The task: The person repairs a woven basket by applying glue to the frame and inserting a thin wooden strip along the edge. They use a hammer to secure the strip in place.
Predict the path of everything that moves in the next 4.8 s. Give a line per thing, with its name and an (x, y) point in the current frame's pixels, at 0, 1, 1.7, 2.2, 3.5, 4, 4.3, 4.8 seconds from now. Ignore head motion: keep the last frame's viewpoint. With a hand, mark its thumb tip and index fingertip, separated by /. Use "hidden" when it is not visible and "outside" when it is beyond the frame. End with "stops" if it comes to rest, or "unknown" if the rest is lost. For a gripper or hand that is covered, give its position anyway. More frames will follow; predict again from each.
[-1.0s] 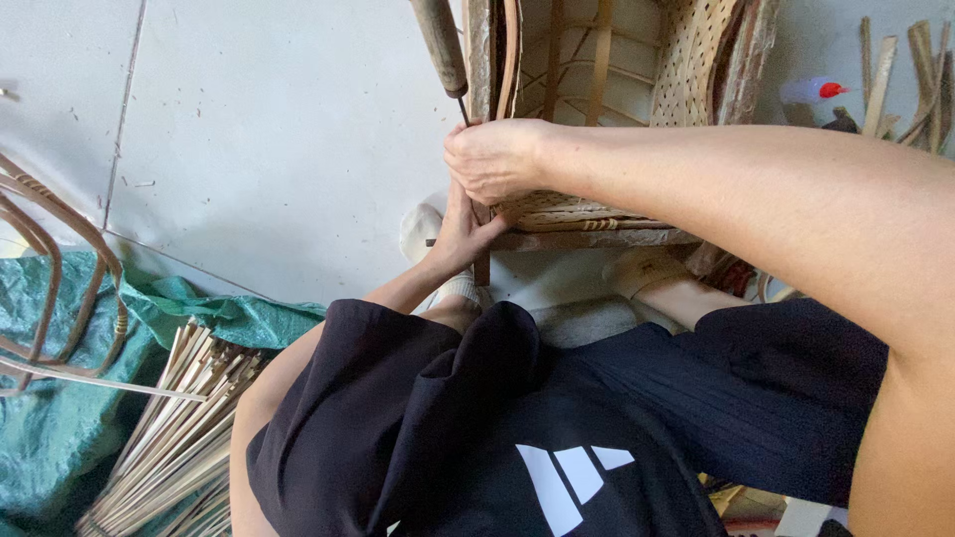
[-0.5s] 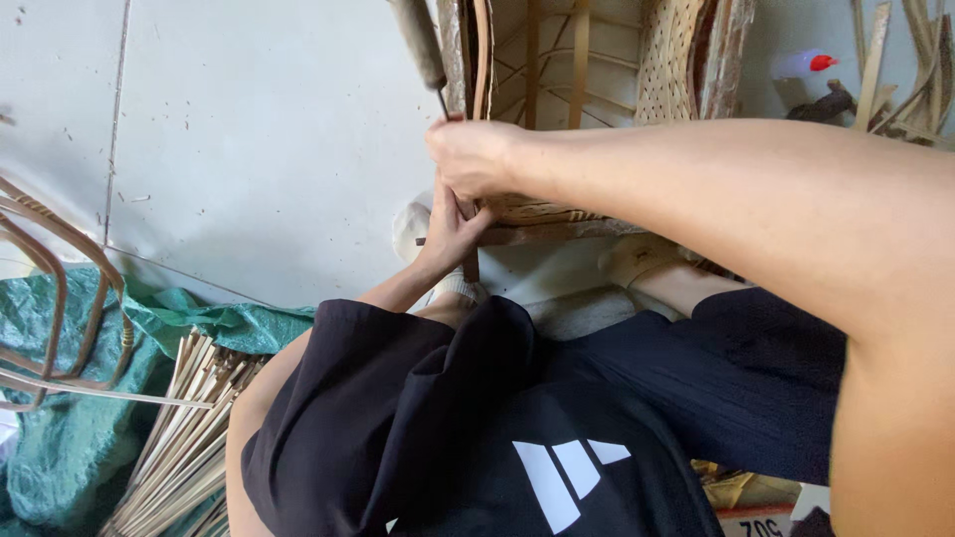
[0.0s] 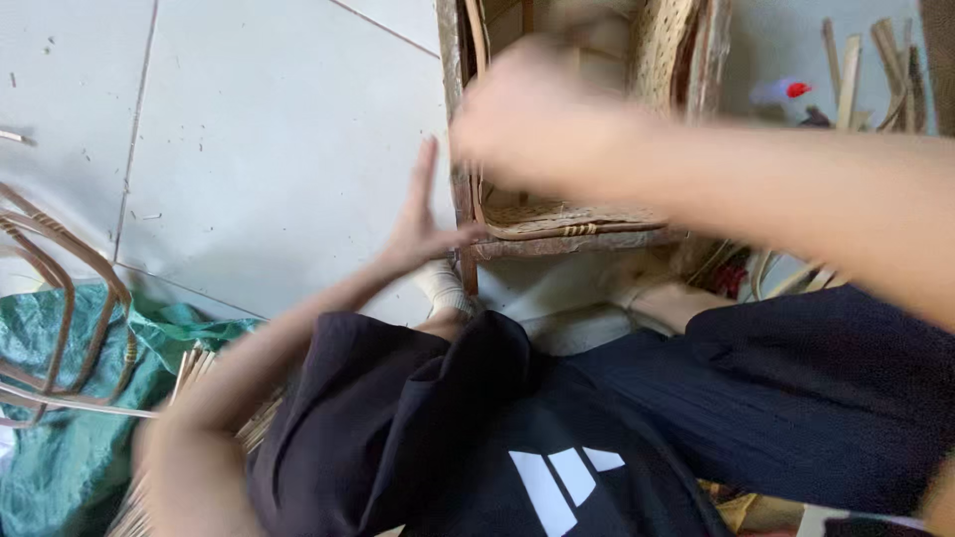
wooden-handled metal tool: (564, 37) (736, 214) (708, 258) (708, 258) hidden hidden hidden hidden
woven bamboo basket: (597, 82) (578, 67) (571, 77) (570, 75) (566, 88) (565, 72) (559, 78) (562, 80)
left hand: (478, 227)/(426, 150) (465, 62)/(422, 3) (477, 62)/(423, 2) (656, 100)/(624, 53) (721, 181)/(657, 101) (708, 177)/(648, 103) (700, 170)/(657, 104) (701, 181)/(676, 111)
right hand: (508, 141)/(493, 129) (700, 210)/(708, 208) (651, 57)/outside (694, 63)/(688, 73) (635, 47)/outside (666, 44)/outside (638, 90)/(719, 26) (669, 76)/(728, 19)

